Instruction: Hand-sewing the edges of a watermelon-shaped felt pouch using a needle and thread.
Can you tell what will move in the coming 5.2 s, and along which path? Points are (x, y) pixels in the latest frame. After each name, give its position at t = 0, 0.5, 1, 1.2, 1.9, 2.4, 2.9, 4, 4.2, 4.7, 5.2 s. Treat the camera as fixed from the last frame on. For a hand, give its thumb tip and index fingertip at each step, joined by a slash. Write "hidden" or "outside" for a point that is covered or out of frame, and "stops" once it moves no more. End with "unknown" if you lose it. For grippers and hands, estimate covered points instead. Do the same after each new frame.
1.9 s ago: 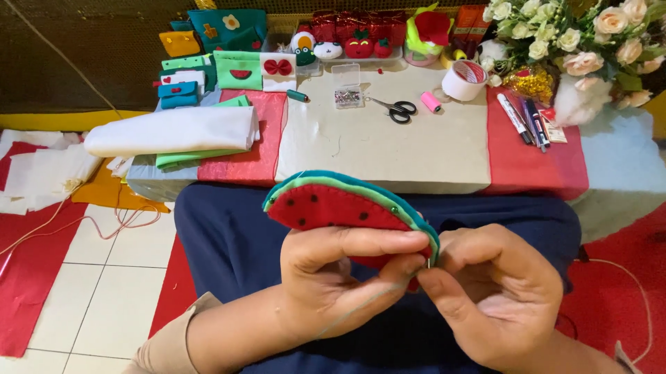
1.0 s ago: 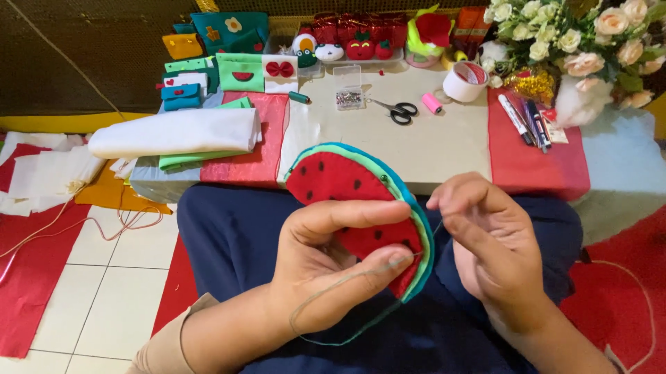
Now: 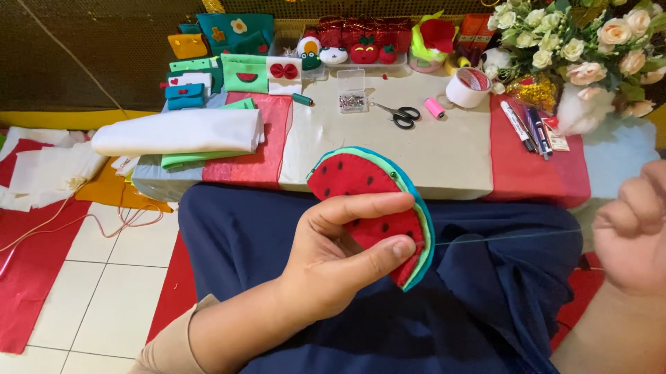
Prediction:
watermelon-shaped felt pouch: (375, 211) (373, 212) (377, 214) (380, 218) (383, 223) (385, 224) (394, 227) (396, 227) (395, 226) (402, 229) (400, 228)
left hand: (404, 253)/(410, 208) (403, 256)/(409, 211) (401, 256)/(413, 220) (415, 262)/(423, 232) (424, 280)/(433, 244) (425, 280)/(437, 245) (428, 284)/(443, 250) (430, 283)/(446, 248) (430, 282)/(446, 247) (432, 283)/(453, 250) (431, 284)/(452, 252)

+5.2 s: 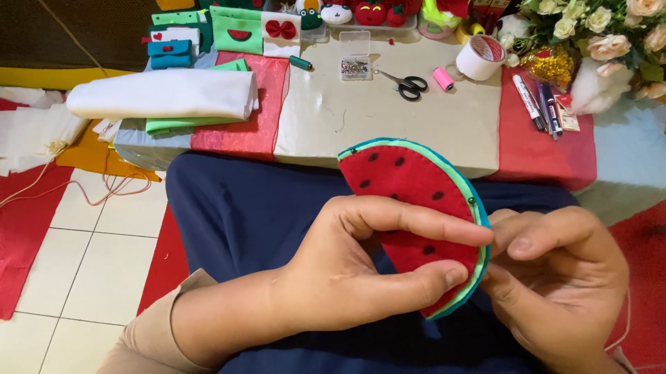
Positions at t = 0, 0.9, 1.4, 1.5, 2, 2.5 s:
watermelon-shaped felt pouch: (416, 216) (410, 203) (390, 172) (373, 155) (344, 142) (339, 138)
sewing needle with green thread: hidden hidden (559, 180) (637, 185) hidden hidden
left hand: (450, 281)/(476, 246) (447, 261)/(473, 227) (421, 214)/(446, 181) (408, 195)/(424, 162) (380, 175)/(387, 140) (373, 171)/(378, 138)
right hand: (484, 282)/(521, 252) (478, 262)/(495, 243) (562, 211)/(567, 200) (636, 187)/(631, 173) outside outside

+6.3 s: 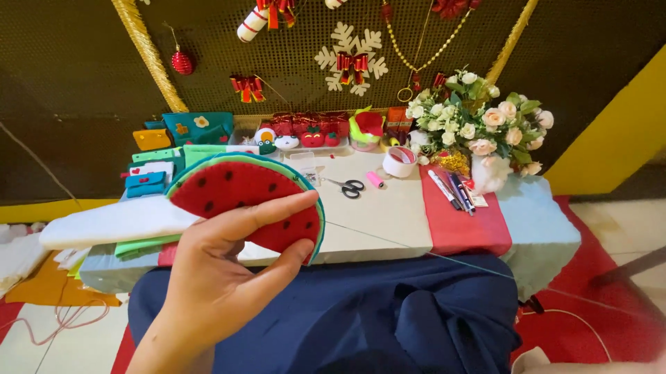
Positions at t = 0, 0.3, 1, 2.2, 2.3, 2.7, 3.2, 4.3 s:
watermelon-shaped felt pouch: (252, 203) (271, 207) (300, 229) (316, 245) (319, 247) (332, 252) (331, 254) (316, 252)
sewing needle with green thread: hidden hidden hidden (366, 293) (365, 295) (368, 297) (369, 298) (376, 303)
left hand: (306, 258)/(313, 200) (312, 263)/(326, 209) (332, 281)/(342, 229) (341, 290)/(351, 250) (339, 291)/(350, 252) (342, 291)/(354, 243) (342, 292)/(354, 244) (351, 304)/(361, 272)

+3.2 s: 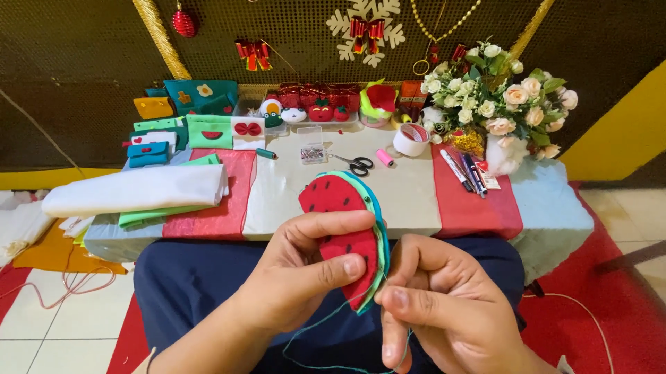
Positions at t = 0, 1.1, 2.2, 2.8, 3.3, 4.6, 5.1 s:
watermelon-shaped felt pouch: (344, 232) (329, 230) (347, 239) (355, 248) (361, 261) (310, 249) (306, 281)
sewing needle with green thread: (385, 278) (393, 284) (394, 290) (389, 291) (389, 312) (393, 292) (392, 292)
left hand: (356, 271)/(369, 222) (366, 285)/(378, 252) (365, 283)/(376, 234) (362, 282)/(377, 230) (357, 296)/(375, 246) (371, 288)/(375, 272) (381, 304)/(390, 296)
right hand: (390, 292)/(395, 295) (399, 300)/(400, 302) (402, 305)/(403, 307) (397, 306)/(401, 307) (400, 332)/(406, 329) (402, 307)/(398, 311) (401, 300)/(408, 298)

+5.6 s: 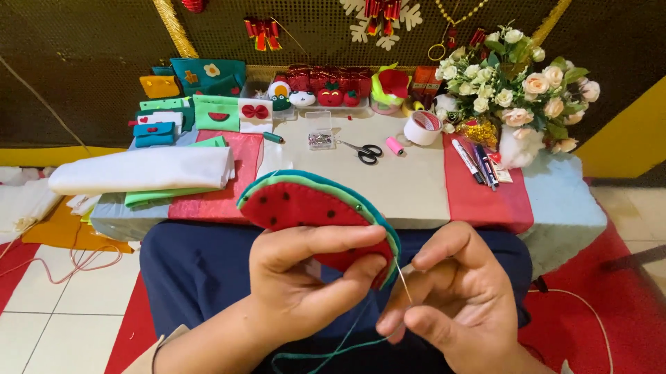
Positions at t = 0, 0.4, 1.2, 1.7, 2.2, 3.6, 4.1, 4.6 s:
watermelon-shaped felt pouch: (325, 220) (327, 213) (325, 213) (325, 214) (343, 210) (346, 215) (357, 224) (359, 229)
sewing needle with green thread: (403, 280) (398, 266) (392, 259) (395, 245) (397, 231) (538, 166) (517, 166) (532, 168)
left hand: (371, 269)/(375, 238) (372, 259)/(379, 224) (379, 254)/(380, 218) (375, 260)/(379, 221) (375, 246)/(382, 203) (374, 255)/(386, 208) (381, 264)/(397, 219) (378, 269)/(396, 222)
right hand: (411, 313)/(426, 260) (400, 279)/(419, 233) (395, 280)/(404, 266) (443, 283)/(436, 266) (389, 241)/(393, 208) (549, 166)/(546, 160) (521, 170)/(523, 166) (533, 172)/(542, 171)

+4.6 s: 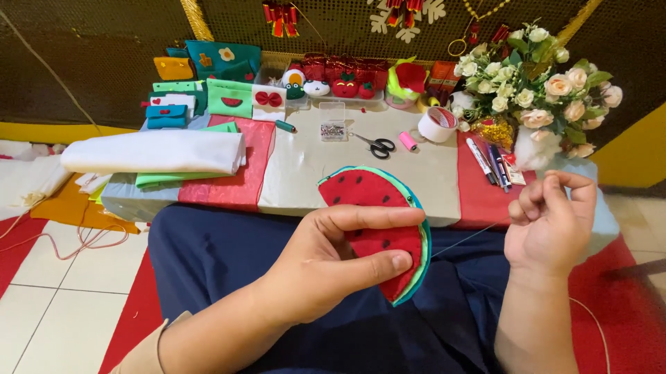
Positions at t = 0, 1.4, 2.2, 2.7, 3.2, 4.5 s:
watermelon-shaped felt pouch: (381, 225) (364, 214) (362, 215) (362, 215) (363, 216) (366, 220)
sewing needle with green thread: (552, 175) (435, 261) (423, 262) (422, 259) (424, 258) (427, 268)
right hand: (552, 178)/(562, 178) (449, 286)/(498, 272) (432, 283)/(481, 273) (432, 282)/(477, 272) (430, 279)/(478, 269) (437, 285)/(473, 251)

